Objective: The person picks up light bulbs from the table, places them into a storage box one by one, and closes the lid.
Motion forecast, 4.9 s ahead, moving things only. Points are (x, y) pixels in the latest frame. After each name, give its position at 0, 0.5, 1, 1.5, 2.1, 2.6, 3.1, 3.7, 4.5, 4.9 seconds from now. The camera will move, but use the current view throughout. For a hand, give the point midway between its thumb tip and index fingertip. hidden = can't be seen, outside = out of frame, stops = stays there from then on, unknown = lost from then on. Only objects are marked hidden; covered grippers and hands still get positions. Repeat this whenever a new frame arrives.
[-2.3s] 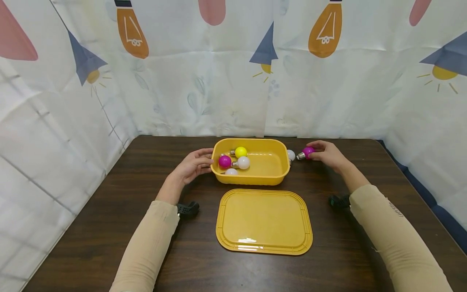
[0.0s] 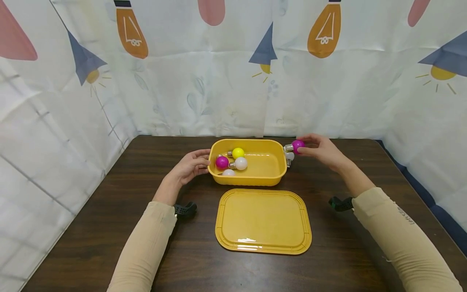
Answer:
magenta light bulb: (296, 147) (289, 149) (282, 149) (275, 151) (261, 156) (255, 159) (251, 162) (249, 165) (248, 169) (248, 170)
right hand: (292, 145) (284, 148) (277, 148) (269, 150) (255, 155) (249, 157) (244, 161) (243, 165) (241, 170) (241, 170)

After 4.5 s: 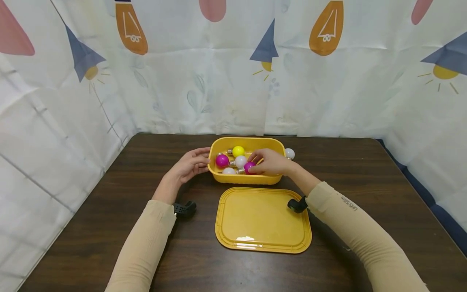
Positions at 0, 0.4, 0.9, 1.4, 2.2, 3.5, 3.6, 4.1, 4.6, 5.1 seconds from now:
right hand: (241, 168) (241, 169) (241, 169) (242, 164) (255, 155) (287, 143) (288, 143) (290, 143) (284, 147) (281, 149)

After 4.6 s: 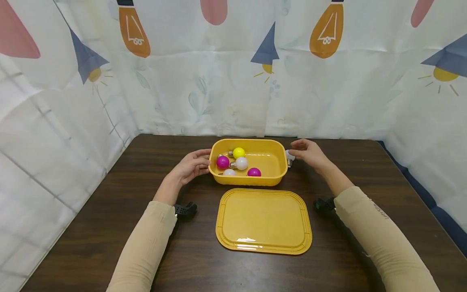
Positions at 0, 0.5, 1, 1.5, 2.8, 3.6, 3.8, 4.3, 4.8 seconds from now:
white light bulb: (290, 157) (289, 156) (289, 155) (289, 154) (291, 145) (280, 145) (276, 146) (269, 148) (261, 150)
right hand: (285, 148) (282, 150) (280, 152) (282, 151) (286, 139) (274, 140) (270, 141) (262, 143) (255, 146)

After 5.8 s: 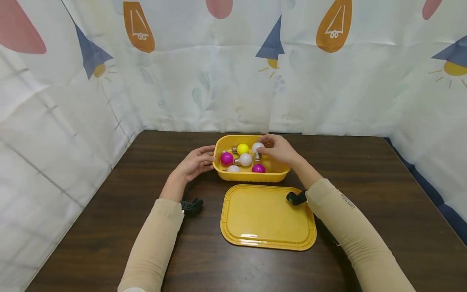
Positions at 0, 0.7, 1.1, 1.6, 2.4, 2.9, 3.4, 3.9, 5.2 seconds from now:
left hand: (207, 152) (207, 152) (207, 153) (208, 152) (208, 153) (199, 148) (192, 155) (191, 165) (206, 187)
right hand: (250, 147) (248, 153) (248, 152) (254, 143) (272, 142) (288, 148) (296, 157) (303, 167) (310, 193)

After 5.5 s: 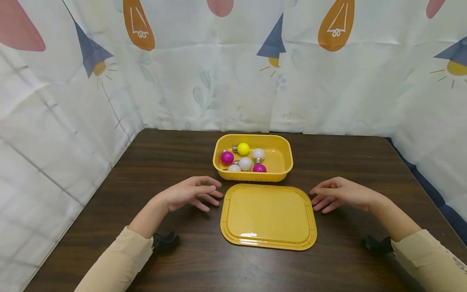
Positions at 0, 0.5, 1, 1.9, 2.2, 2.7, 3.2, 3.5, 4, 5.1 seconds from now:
yellow plastic box lid: (269, 216) (270, 216) (269, 215) (267, 213) (267, 212) (268, 212) (269, 212) (271, 210) (273, 201) (273, 180)
left hand: (210, 189) (213, 192) (214, 194) (218, 199) (218, 198) (219, 198) (219, 199) (220, 200) (221, 195) (218, 173)
right hand: (309, 194) (311, 196) (309, 194) (306, 196) (306, 196) (306, 202) (309, 207) (311, 203) (312, 192) (313, 171)

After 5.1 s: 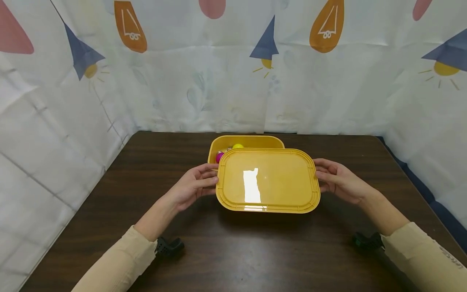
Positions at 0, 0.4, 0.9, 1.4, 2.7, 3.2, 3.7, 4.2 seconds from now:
yellow plastic box lid: (268, 180) (268, 175) (267, 171) (263, 166) (265, 150) (265, 148) (267, 149) (271, 149)
left hand: (212, 174) (212, 171) (212, 166) (210, 163) (210, 152) stops
right hand: (306, 170) (306, 165) (307, 164) (302, 164) (308, 152) (310, 149) (311, 154) (309, 158)

